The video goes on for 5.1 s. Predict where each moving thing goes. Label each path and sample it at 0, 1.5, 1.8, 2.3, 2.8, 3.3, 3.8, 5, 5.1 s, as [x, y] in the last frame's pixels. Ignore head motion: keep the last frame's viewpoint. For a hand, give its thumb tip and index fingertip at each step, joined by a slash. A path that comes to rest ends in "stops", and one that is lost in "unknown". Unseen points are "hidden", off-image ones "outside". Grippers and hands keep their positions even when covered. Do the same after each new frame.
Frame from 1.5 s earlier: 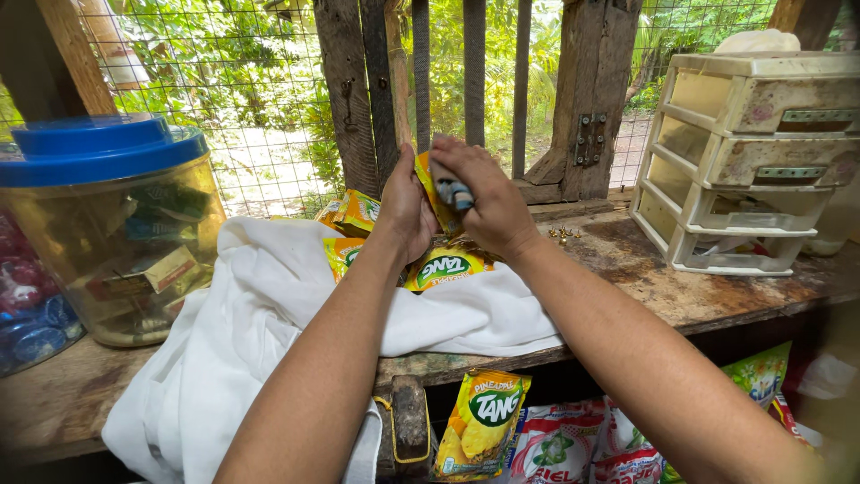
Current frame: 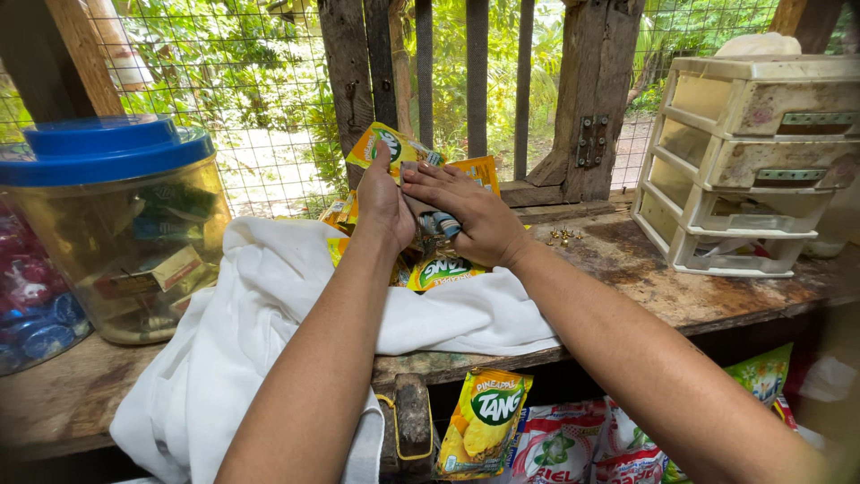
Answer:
yellow-orange Tang sachet strip: [398, 161] [423, 168] [426, 171] [427, 171] [430, 167] [416, 159] [411, 160] stops
small blue-and-white striped rag: [437, 222] [448, 204] [440, 208] [439, 212] [438, 212] [437, 219] [439, 219] [455, 196] [449, 204]
left hand: [377, 141]/[409, 149] [397, 142]/[442, 151] [396, 140]/[445, 150] [394, 133]/[446, 144] [395, 133]/[439, 149] [398, 141]/[431, 151] [397, 143]/[426, 157] [395, 147]/[412, 144] [396, 145]/[416, 142]
right hand: [449, 226]/[407, 186] [465, 210]/[424, 166] [454, 209]/[420, 167] [452, 209]/[415, 169] [456, 216]/[417, 174] [457, 222]/[412, 180] [461, 226]/[412, 183] [461, 198]/[432, 154] [452, 199]/[425, 159]

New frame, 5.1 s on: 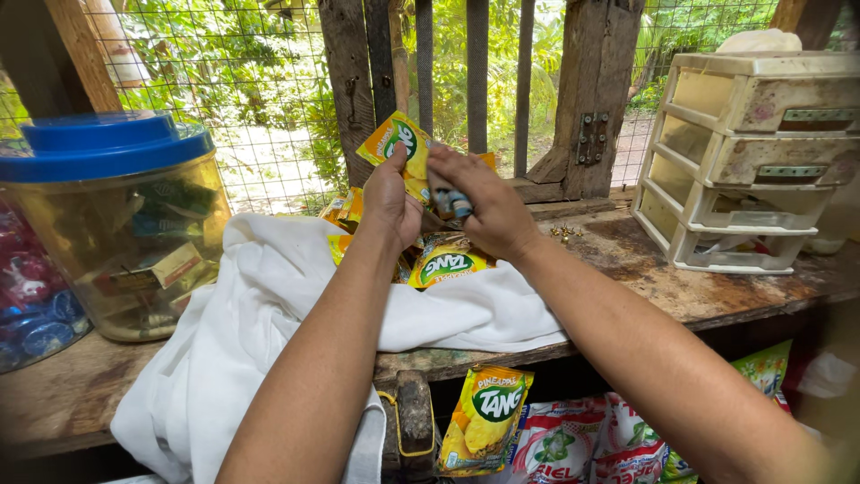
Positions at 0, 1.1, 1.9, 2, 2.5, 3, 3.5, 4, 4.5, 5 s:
yellow-orange Tang sachet strip: [406, 157] [421, 164] [427, 170] [424, 171] [433, 174] [427, 186] [416, 172] [414, 164] [425, 160] [431, 162]
small blue-and-white striped rag: [451, 202] [442, 206] [444, 207] [449, 200] [479, 166] [465, 199] [454, 204] [445, 216] stops
left hand: [397, 142]/[417, 139] [404, 146]/[435, 152] [404, 134]/[451, 147] [405, 134]/[456, 149] [410, 138]/[438, 149] [406, 151]/[440, 168] [393, 157]/[421, 159] [381, 149]/[417, 149] [393, 141]/[429, 149] [394, 140]/[433, 154]
right hand: [454, 197]/[428, 156] [459, 209]/[423, 164] [460, 208]/[423, 162] [462, 202]/[426, 156] [455, 172]/[457, 153] [449, 204]/[450, 170] [446, 210]/[432, 168] [452, 223]/[419, 186] [443, 212]/[421, 182] [440, 226]/[420, 189]

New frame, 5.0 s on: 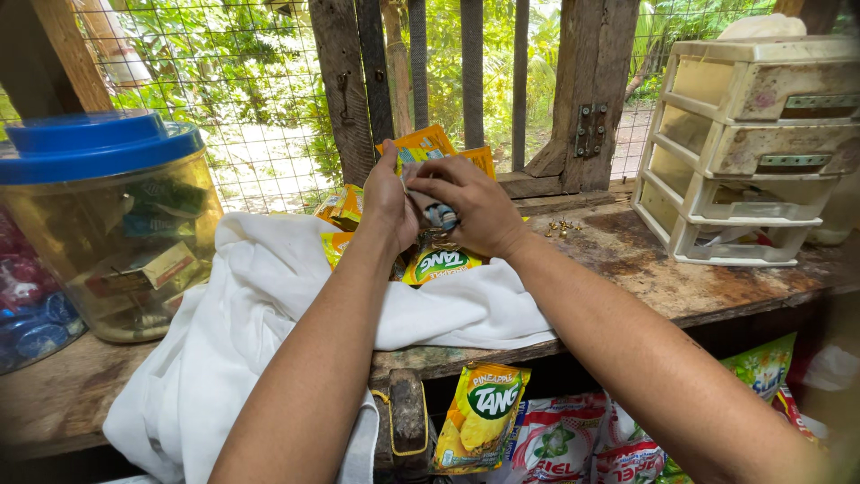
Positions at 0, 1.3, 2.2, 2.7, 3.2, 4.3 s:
yellow-orange Tang sachet strip: [423, 156] [434, 159] [438, 176] [434, 166] [428, 168] [414, 152]
small blue-and-white striped rag: [438, 214] [451, 201] [470, 182] [464, 182] [454, 189] [444, 199]
left hand: [386, 134]/[425, 147] [450, 181]/[458, 164] [452, 192]/[453, 171] [437, 162]/[442, 153] [400, 136]/[439, 137] [387, 132]/[416, 131]
right hand: [434, 220]/[412, 183] [444, 199]/[419, 162] [462, 192]/[455, 140] [468, 188]/[448, 140] [458, 192]/[435, 143] [451, 206]/[418, 156]

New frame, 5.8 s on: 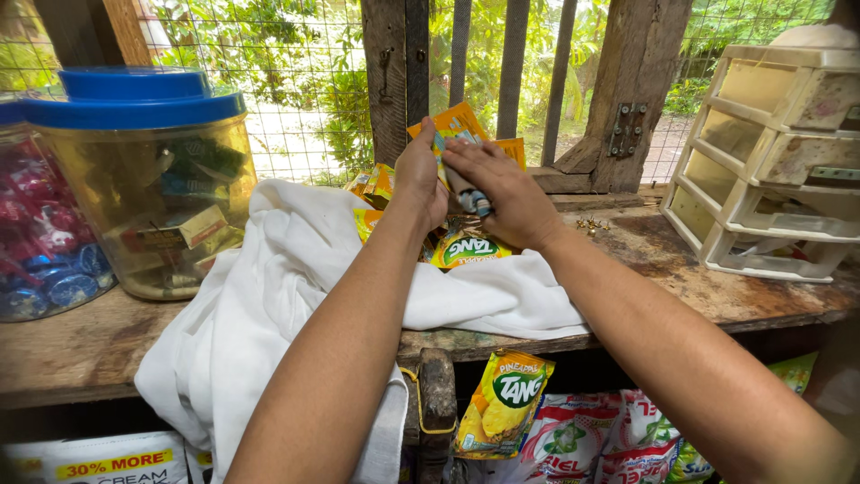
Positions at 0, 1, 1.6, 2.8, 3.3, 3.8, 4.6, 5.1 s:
yellow-orange Tang sachet strip: [447, 140] [459, 152] [466, 151] [439, 137] [455, 155] [455, 153] [470, 163] [462, 158]
small blue-and-white striped rag: [470, 198] [485, 185] [468, 202] [494, 177] [484, 182] [479, 189] [506, 165] [494, 173]
left hand: [423, 123]/[457, 134] [429, 120]/[471, 127] [429, 114]/[469, 133] [396, 113]/[433, 114] [431, 119]/[470, 127] [425, 116]/[473, 125] [473, 156]/[485, 151] [432, 120]/[480, 126]
right hand: [479, 207]/[445, 155] [485, 191]/[464, 137] [468, 204]/[443, 153] [500, 180]/[470, 137] [492, 188]/[465, 136] [483, 193]/[453, 143] [514, 177]/[491, 122] [489, 177]/[476, 123]

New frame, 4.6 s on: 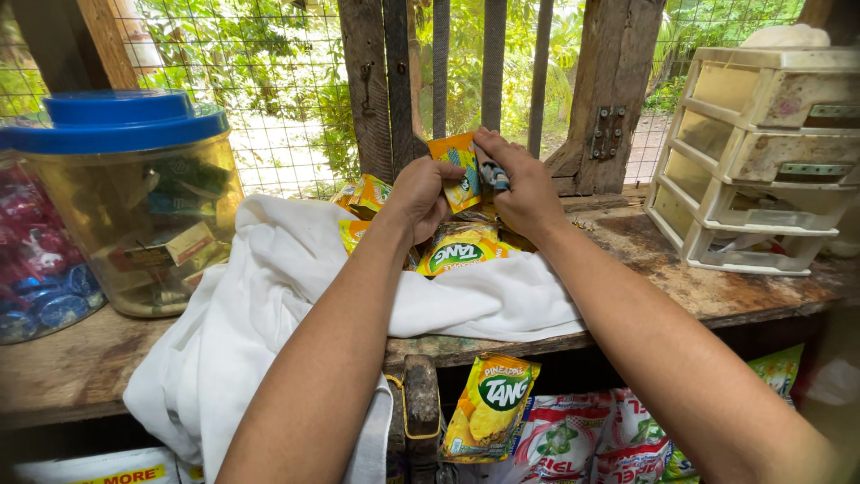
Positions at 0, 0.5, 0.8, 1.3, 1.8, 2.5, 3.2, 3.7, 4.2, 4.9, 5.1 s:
yellow-orange Tang sachet strip: [457, 171] [450, 166] [455, 153] [445, 160] [451, 155] [454, 160] [420, 150] [410, 150] [413, 149] [426, 159] [423, 157]
small blue-and-white striped rag: [492, 172] [481, 180] [460, 204] [479, 184] [509, 158] [501, 174] [461, 204] [460, 209] [461, 208] [471, 188] [462, 199]
left hand: [460, 164]/[472, 158] [419, 129]/[466, 134] [420, 128]/[453, 144] [409, 126]/[450, 131] [403, 130]/[441, 134] [411, 131]/[452, 161] [415, 133]/[446, 142] [388, 130]/[425, 130] [391, 130]/[428, 136] [399, 122]/[447, 131] [400, 128]/[441, 140]
right hand: [501, 183]/[475, 131] [476, 184]/[460, 132] [464, 213]/[432, 162] [486, 186]/[456, 142] [503, 170]/[491, 138] [485, 147]/[483, 137] [460, 205]/[437, 165] [454, 212]/[432, 171] [450, 213]/[430, 171] [476, 195]/[451, 146] [469, 206]/[433, 162]

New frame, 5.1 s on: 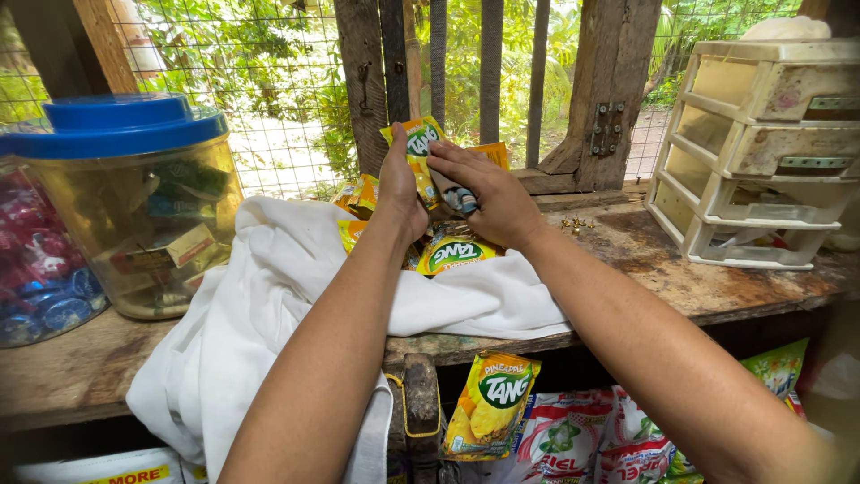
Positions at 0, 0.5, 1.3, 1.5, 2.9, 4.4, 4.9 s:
yellow-orange Tang sachet strip: [419, 156] [431, 158] [448, 154] [452, 163] [451, 164] [428, 153] [420, 145]
small blue-and-white striped rag: [458, 198] [464, 188] [471, 188] [480, 178] [477, 181] stops
left hand: [395, 128]/[437, 139] [408, 136]/[441, 142] [453, 174]/[455, 159] [460, 175]/[460, 157] [467, 185]/[469, 163] [416, 137]/[430, 137] [400, 134]/[412, 133]
right hand: [466, 204]/[429, 161] [467, 195]/[440, 148] [469, 192]/[444, 149] [468, 194]/[460, 142] [479, 191]/[458, 142] stops

